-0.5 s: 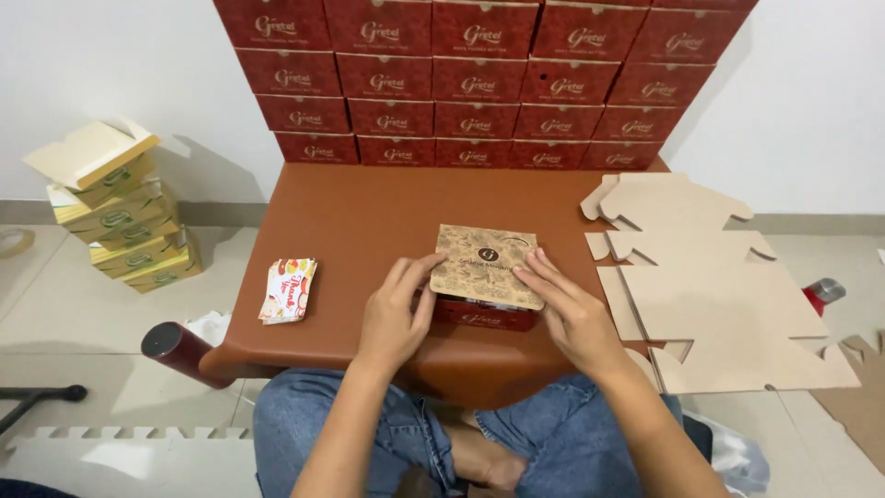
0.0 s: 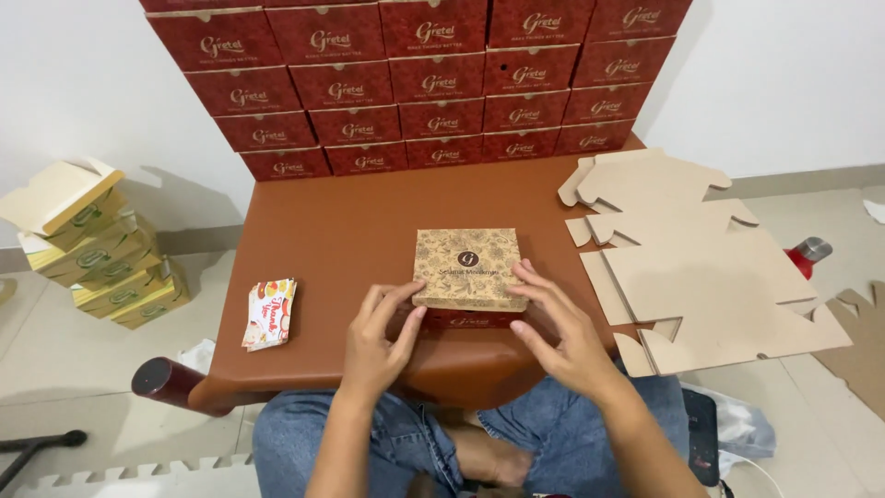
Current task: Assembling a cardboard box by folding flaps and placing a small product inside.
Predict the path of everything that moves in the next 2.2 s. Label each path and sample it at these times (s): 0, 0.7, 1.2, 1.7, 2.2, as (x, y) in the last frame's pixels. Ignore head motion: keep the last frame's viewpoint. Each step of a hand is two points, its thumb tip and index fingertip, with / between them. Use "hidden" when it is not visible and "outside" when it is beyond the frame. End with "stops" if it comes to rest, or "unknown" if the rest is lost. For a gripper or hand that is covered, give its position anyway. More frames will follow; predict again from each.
left hand: (423, 311)/(426, 286) (421, 319)/(426, 300) (417, 327)/(425, 307) (424, 323)/(427, 309) (425, 324)/(426, 315)
right hand: (514, 322)/(504, 287) (535, 308)/(520, 287) (535, 306)/(521, 289) (540, 308)/(519, 292) (532, 312)/(518, 298)

